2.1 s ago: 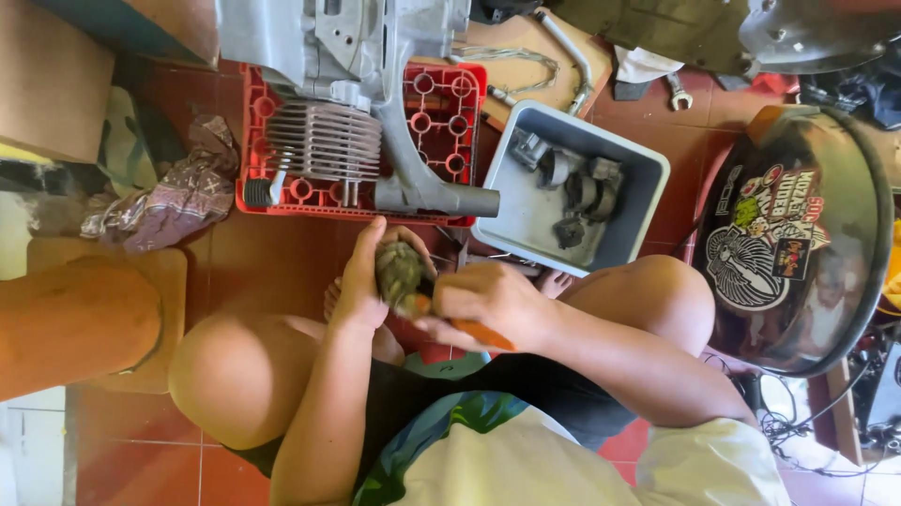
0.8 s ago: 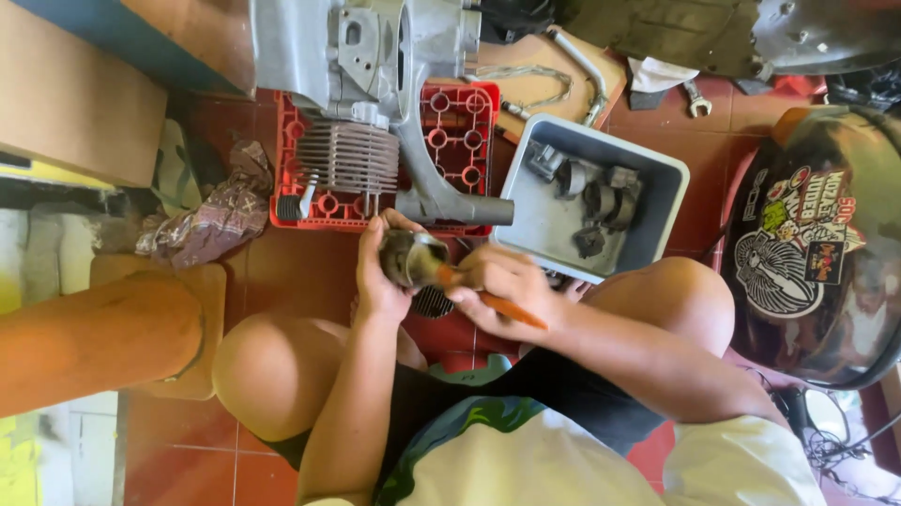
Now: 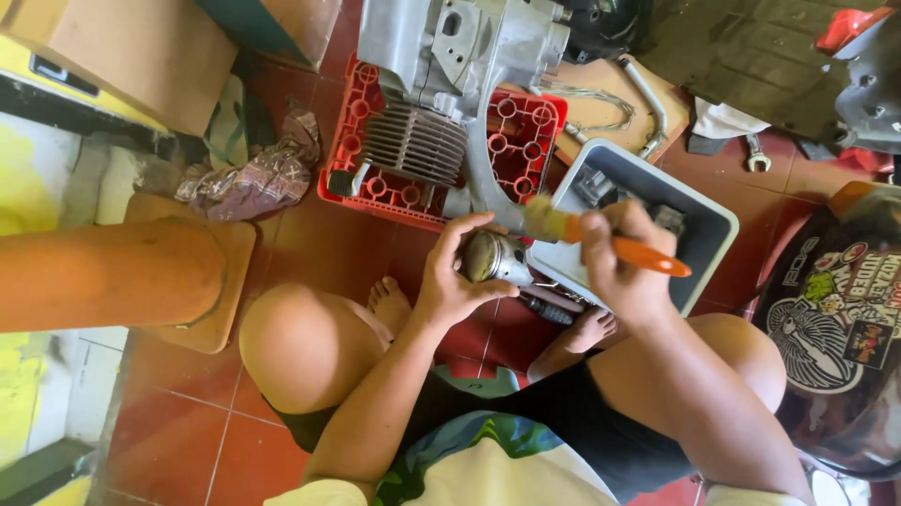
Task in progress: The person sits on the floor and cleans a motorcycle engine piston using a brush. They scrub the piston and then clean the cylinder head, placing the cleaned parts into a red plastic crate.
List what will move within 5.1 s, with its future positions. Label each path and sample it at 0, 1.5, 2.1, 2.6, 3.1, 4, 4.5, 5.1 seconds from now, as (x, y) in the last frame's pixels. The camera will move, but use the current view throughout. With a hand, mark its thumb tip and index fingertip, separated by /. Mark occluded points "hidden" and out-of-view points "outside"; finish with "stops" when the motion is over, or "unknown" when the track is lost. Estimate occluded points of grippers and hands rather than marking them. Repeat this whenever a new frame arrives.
metal engine piston: (496, 260) (473, 230) (486, 258) (479, 254) (474, 272) (469, 232) (457, 228) (467, 229)
orange-handled paintbrush: (605, 242) (587, 255) (561, 281) (569, 266) (553, 279) (558, 256) (535, 295) (538, 277)
left hand: (524, 295)/(489, 214) (436, 213)/(458, 215) (470, 223)/(486, 240) (459, 220)/(481, 236) (461, 228)/(482, 237) (434, 214)/(453, 217) (432, 235)/(462, 217) (437, 221)/(458, 194)
right hand: (594, 215)/(590, 231) (590, 236)/(575, 241) (543, 274)/(553, 276) (554, 253)/(554, 262) (528, 266)/(535, 285) (555, 257)/(535, 211) (517, 296)/(520, 283) (513, 266)/(507, 265)

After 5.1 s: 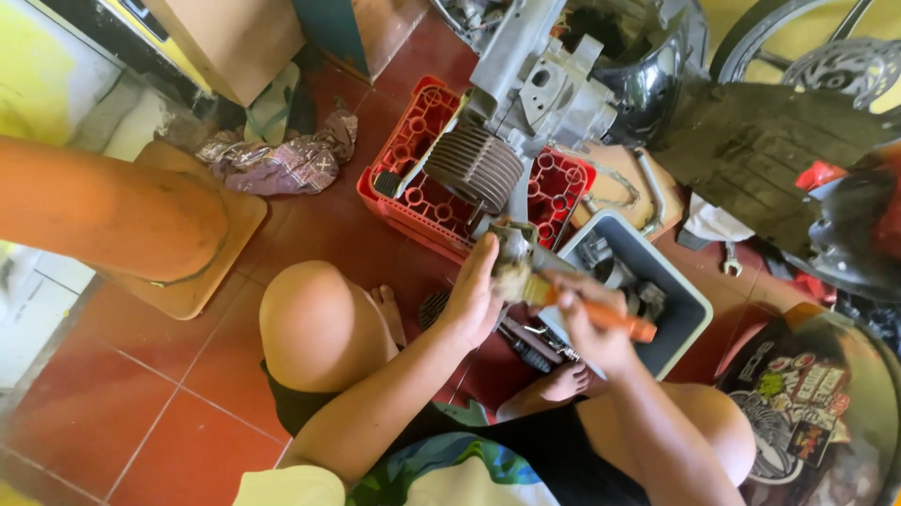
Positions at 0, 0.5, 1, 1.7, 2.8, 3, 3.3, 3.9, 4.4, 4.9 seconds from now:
metal engine piston: (512, 250) (507, 237) (503, 244) (507, 239) (509, 271) (513, 272) (522, 269) (442, 239) (430, 246) (445, 205)
orange-handled paintbrush: (577, 305) (596, 293) (596, 299) (623, 286) (573, 342) (594, 317) (556, 352) (550, 273) (528, 208) (531, 236)
left hand: (493, 235)/(509, 219) (526, 253)/(497, 215) (515, 257)/(473, 228) (510, 241)/(487, 223) (506, 246)/(531, 245) (500, 246)/(520, 262) (516, 245)/(537, 247) (418, 226)/(445, 209) (402, 222)/(433, 215) (428, 171)/(461, 172)
right hand: (559, 289)/(548, 289) (579, 278)/(564, 273) (572, 281)/(556, 278) (610, 276)/(610, 250) (557, 340)/(549, 316) (581, 312)/(574, 299) (540, 347)/(533, 330) (536, 258)/(529, 250) (502, 213)/(529, 182) (529, 251)/(540, 222)

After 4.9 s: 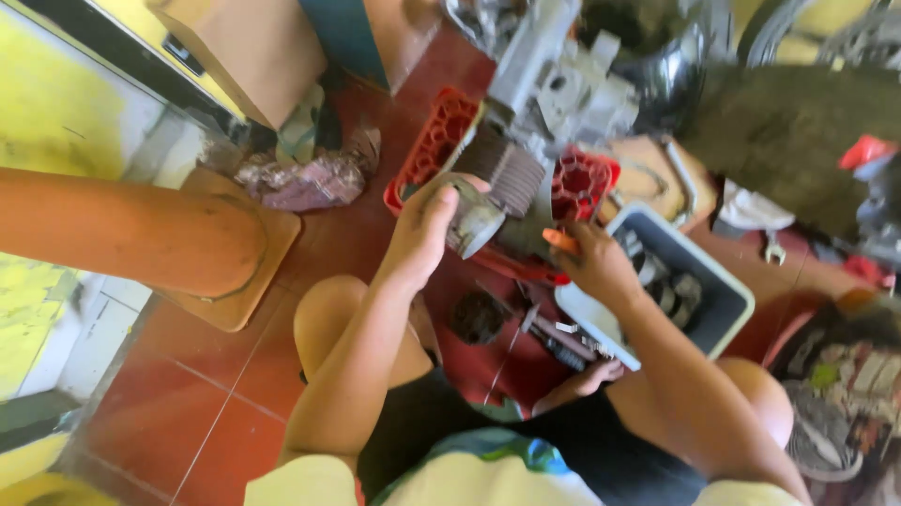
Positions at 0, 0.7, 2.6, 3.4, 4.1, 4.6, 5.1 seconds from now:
metal engine piston: (472, 221) hidden hidden hidden hidden (501, 362) (501, 362)
orange-handled paintbrush: (558, 240) hidden hidden hidden hidden (527, 364) (527, 364)
wooden-handled hammer: (558, 336) (555, 332) outside (440, 65) (463, 44) (486, 24) (684, 176)
left hand: (454, 191)/(485, 187) (529, 370)/(530, 340) (505, 251)/(530, 198) (511, 250)/(524, 199) (525, 264)/(528, 200) (518, 206)/(515, 167) (491, 136)/(498, 129)
right hand: (556, 255)/(566, 225) (555, 365)/(563, 365) (521, 25)/(541, 6) (450, 63)/(416, 60) unknown

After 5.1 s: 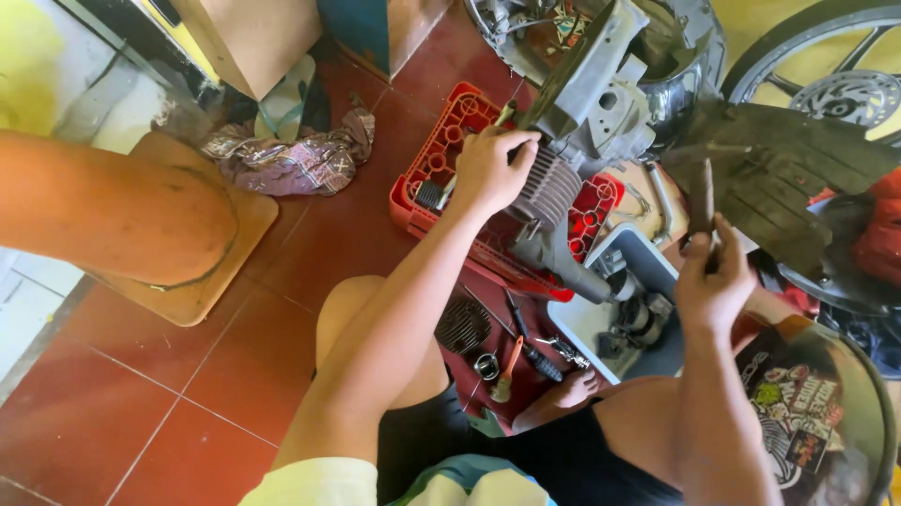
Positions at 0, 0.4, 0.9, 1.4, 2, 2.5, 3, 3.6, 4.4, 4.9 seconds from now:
wooden-handled hammer: (703, 204) (716, 193) (703, 187) (711, 199) (743, 212) (746, 228) (732, 266) (733, 276) outside outside
left hand: (536, 143)/(540, 136) (547, 140)/(540, 138) (544, 137)/(534, 136) (528, 125)/(516, 125) (599, 203)/(598, 196) (620, 301)/(626, 295) (593, 336)/(599, 336) (538, 262)/(533, 261) (604, 345)/(603, 340) (606, 347)/(601, 339)
right hand: (707, 234)/(718, 216) (699, 231)/(705, 216) (666, 238)/(668, 220) (673, 242)/(674, 223) (671, 251)/(672, 231) (677, 258)/(680, 244) (690, 282)/(692, 261) (708, 290)/(712, 272) (808, 352)/(821, 334) (815, 348)/(816, 328)

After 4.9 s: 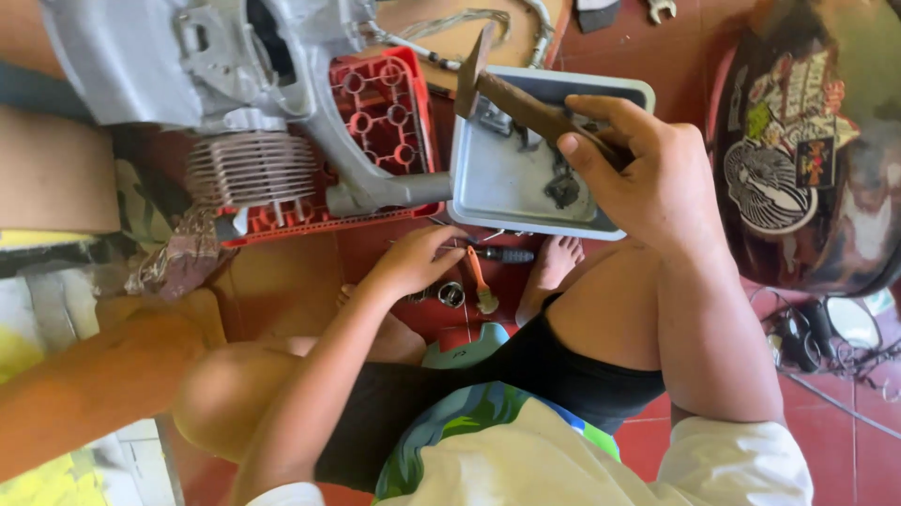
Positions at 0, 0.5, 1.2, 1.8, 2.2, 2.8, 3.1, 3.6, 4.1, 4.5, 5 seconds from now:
orange-handled paintbrush: (479, 280) (479, 280) (479, 280) (479, 280) (479, 280) (479, 280) (479, 280) (479, 280) (479, 280) (473, 298) (489, 306)
wooden-handled hammer: (524, 110) (352, 157) (376, 137) (362, 164) (440, 243) (501, 271) (469, 260) (471, 248) stops
left hand: (460, 248)/(465, 235) (220, 208)/(199, 189) (213, 231)/(192, 190) (226, 248)/(184, 193) (304, 277)/(288, 232) (413, 288)/(415, 259) (415, 268)/(418, 241) (395, 274)/(394, 242) (379, 280)/(379, 244) (367, 300)/(370, 259) (363, 296)/(364, 254)
right hand: (568, 141)/(574, 104) (382, 204)/(386, 161) (402, 179)/(402, 149) (384, 217)/(385, 205) (473, 257)/(464, 232) (521, 291)/(523, 267) (488, 279)/(493, 261) (471, 277)/(469, 274) (466, 272)/(466, 270) (437, 254)/(454, 247) (488, 282)/(487, 274)

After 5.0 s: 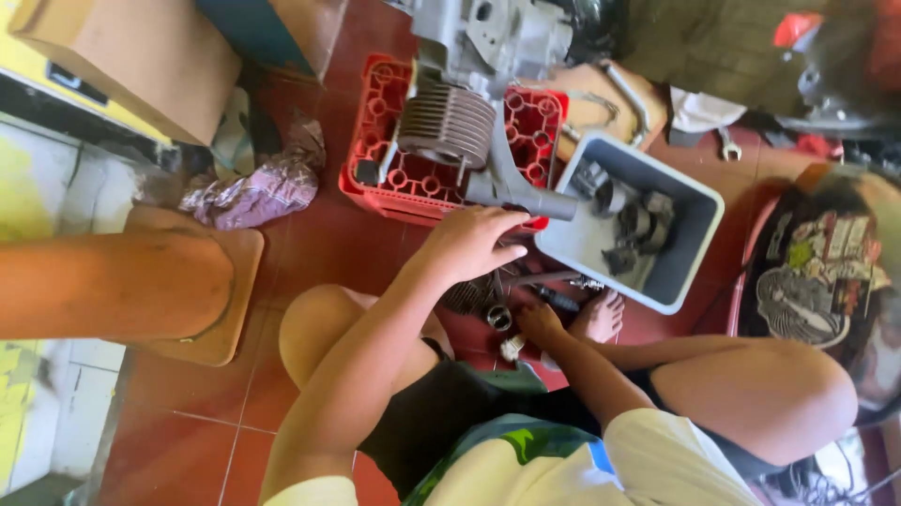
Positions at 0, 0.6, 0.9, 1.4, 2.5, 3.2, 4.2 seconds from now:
orange-handled paintbrush: (515, 342) (534, 258) (593, 185) (545, 128) (463, 39) (505, 103) (442, 186)
left hand: (522, 252)/(528, 219) (512, 232)/(519, 192) (513, 203)/(519, 156) (505, 162)/(496, 124) (479, 118)/(411, 46) (447, 85)/(414, 60) (404, 65)/(400, 54)
right hand: (523, 318)/(521, 311) (548, 258)/(554, 249) (595, 199)/(597, 171) (553, 152)/(548, 130) (474, 36)/(470, 33) (527, 111)/(514, 95) (459, 194)/(455, 190)

